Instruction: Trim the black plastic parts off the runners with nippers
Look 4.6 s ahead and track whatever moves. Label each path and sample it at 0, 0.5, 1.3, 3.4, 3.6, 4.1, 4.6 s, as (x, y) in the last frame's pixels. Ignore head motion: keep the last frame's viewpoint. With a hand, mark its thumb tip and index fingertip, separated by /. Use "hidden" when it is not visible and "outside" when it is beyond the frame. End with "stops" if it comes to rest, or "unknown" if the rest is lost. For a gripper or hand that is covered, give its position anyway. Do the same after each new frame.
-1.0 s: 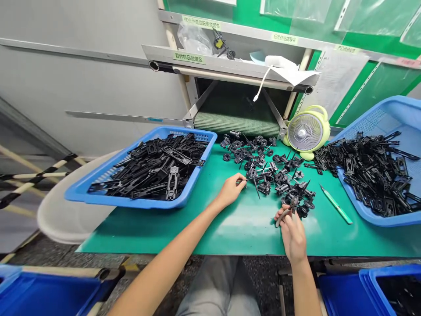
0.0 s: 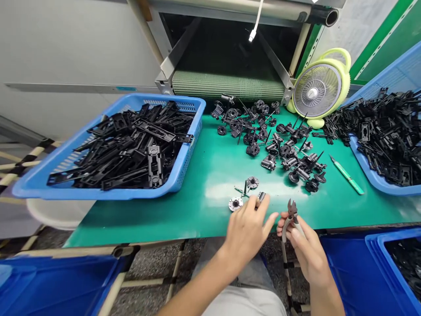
grey-handled nippers: (291, 220) (308, 217) (284, 219) hidden (292, 197) (266, 252) (250, 240)
black plastic runner with parts: (245, 190) (249, 187) (242, 187) (242, 187) (242, 187) (250, 205) (251, 217)
black plastic housing part: (235, 185) (234, 183) (207, 202) hidden hidden hidden hidden
black plastic disc: (235, 204) (250, 202) (241, 202) (241, 202) (241, 202) (232, 212) (233, 223)
black plastic disc: (252, 183) (249, 171) (235, 174) (235, 174) (235, 174) (265, 196) (265, 208)
left hand: (271, 212)/(267, 196) (239, 180)/(243, 180) (207, 183)/(214, 191) (137, 268)/(135, 249) (247, 208)/(233, 190) (219, 200)/(230, 204) (215, 212)/(230, 216)
right hand: (294, 230)/(282, 216) (310, 226)/(298, 212) (276, 227)/(273, 211) unknown

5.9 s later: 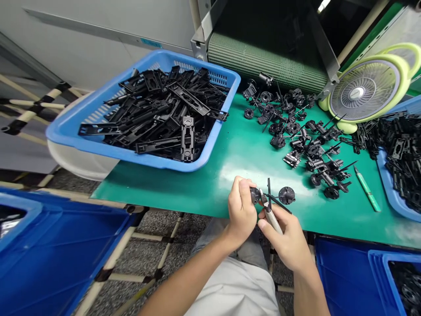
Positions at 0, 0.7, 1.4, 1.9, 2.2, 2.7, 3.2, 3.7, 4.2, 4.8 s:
grey-handled nippers: (270, 213) (300, 208) (314, 239) (313, 226) (303, 223) (291, 217) (282, 189) (321, 190) (318, 194) (316, 198)
black plastic runner with parts: (271, 197) (305, 180) (305, 180) (317, 202) (310, 206) (294, 200) (284, 176) (284, 176) (284, 176) (200, 240)
black plastic disc: (255, 195) (241, 185) hidden hidden hidden hidden hidden hidden hidden hidden
black plastic disc: (286, 195) (291, 181) (291, 189) (301, 209) (293, 207) (279, 201) (258, 179) (332, 205) hidden hidden
left hand: (241, 181)/(252, 192) (247, 168)/(247, 179) (292, 178)/(287, 192) (301, 192)/(292, 210) (294, 190)/(284, 212) (279, 185)/(272, 209) (258, 165)/(257, 181) (347, 192)/(341, 202) (339, 202)/(348, 186) (210, 235)/(212, 208)
right hand: (259, 221)/(262, 225) (299, 215)/(290, 213) (312, 245)/(300, 235) (311, 231)/(294, 225) (300, 228)/(287, 227) (280, 225)/(282, 229) (278, 196)/(282, 204) (330, 189)/(311, 186) unknown

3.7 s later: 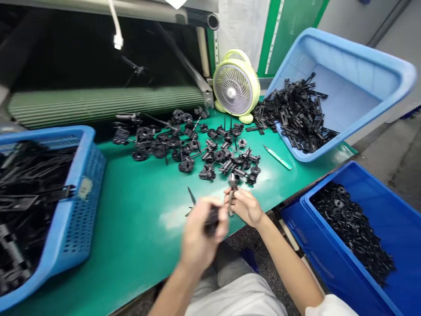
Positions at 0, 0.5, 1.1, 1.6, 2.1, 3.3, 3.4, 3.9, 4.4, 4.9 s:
grey-handled nippers: (232, 193) (242, 192) (250, 191) (240, 197) (233, 197) (239, 193) stops
black plastic runner with parts: (192, 203) (192, 203) outside hidden hidden hidden hidden hidden hidden hidden
black plastic runner with parts: hidden hidden hidden hidden hidden (178, 219) (175, 219) (154, 243) (171, 227) (185, 206)
black plastic housing part: hidden hidden hidden hidden hidden (142, 239) (138, 242) (92, 275) (117, 259) (119, 269)
black plastic housing part: hidden hidden hidden hidden hidden (202, 205) (199, 205) (161, 252) (142, 236) (165, 208)
black plastic disc: hidden hidden hidden hidden hidden (191, 232) (188, 234) (152, 266) (172, 246) (189, 220)
black plastic disc: hidden hidden hidden hidden hidden (175, 201) (171, 202) (151, 223) (170, 205) (188, 190)
left hand: (218, 201)/(228, 205) (230, 204)/(229, 188) outside unknown

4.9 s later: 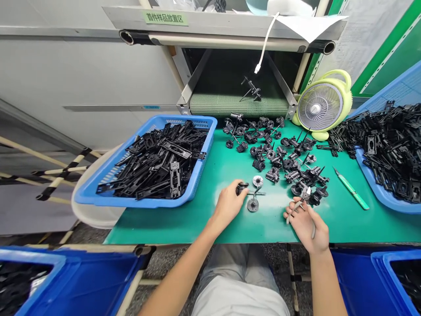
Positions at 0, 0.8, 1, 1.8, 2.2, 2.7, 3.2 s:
grey-handled nippers: (304, 202) (261, 251) (262, 256) (270, 252) (294, 217) (289, 231) (280, 252)
black plastic housing part: (225, 215) (233, 232) (233, 235) (244, 233) (271, 197) (276, 209) (276, 209)
black plastic housing part: (241, 188) hidden hidden hidden hidden (256, 227) (260, 239)
left hand: (246, 190)/(243, 186) (236, 218)/(244, 226) (237, 219)/(244, 228) (241, 216)/(253, 223) (268, 195)/(272, 199) (257, 202)/(262, 219) (264, 211)/(268, 234)
right hand: (307, 205)/(297, 201) (262, 256)/(256, 231) (263, 261)/(257, 234) (271, 258)/(266, 235) (289, 221)/(289, 209) (285, 235)/(284, 216) (283, 254)/(272, 230)

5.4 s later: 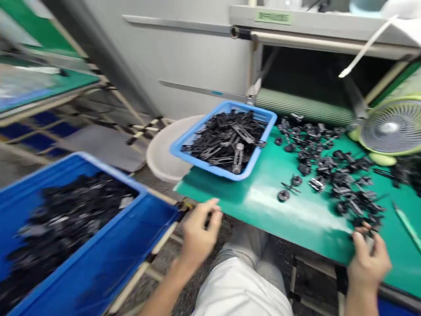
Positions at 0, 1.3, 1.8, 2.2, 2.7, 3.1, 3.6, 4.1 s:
grey-handled nippers: hidden (301, 242) (305, 234) (322, 219) (340, 226) (322, 244) (315, 242) (305, 209)
black plastic runner with parts: (290, 188) (302, 218) (304, 211) (286, 180) (298, 177) (316, 206) (316, 219) (304, 193)
black plastic disc: (284, 196) (285, 220) (290, 215) (265, 191) hidden hidden hidden hidden
black plastic disc: (297, 181) (320, 218) (320, 211) (299, 188) (300, 189) (313, 215) (303, 217) (295, 195)
left hand: (212, 212)/(213, 202) (279, 203)/(286, 220) (285, 200)/(289, 214) (280, 184)/(276, 196) (302, 194)/(300, 191) (306, 217)/(306, 218) (302, 219)/(301, 223) (295, 196)/(295, 198)

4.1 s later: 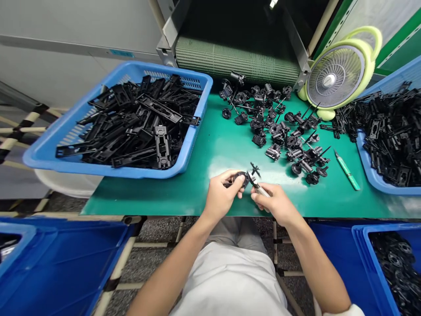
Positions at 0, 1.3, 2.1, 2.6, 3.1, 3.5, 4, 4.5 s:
grey-handled nippers: (258, 187) (315, 181) (311, 183) (308, 183) (310, 180) (310, 181) stops
black plastic runner with parts: (255, 170) (262, 175) (13, 159) hidden hidden hidden hidden hidden
black plastic runner with parts: hidden hidden hidden hidden (255, 124) (229, 133) (234, 168) (218, 178)
black plastic runner with parts: hidden hidden hidden hidden hidden (268, 150) (262, 162) (253, 166)
left hand: (245, 178)/(246, 179) (271, 184)/(270, 170) outside (198, 199)/(203, 188) (264, 129)/(260, 121) (225, 142)/(223, 142) (220, 169)/(220, 178) (199, 172)/(201, 184)
right hand: (250, 197)/(253, 200) (319, 184)/(305, 176) unknown

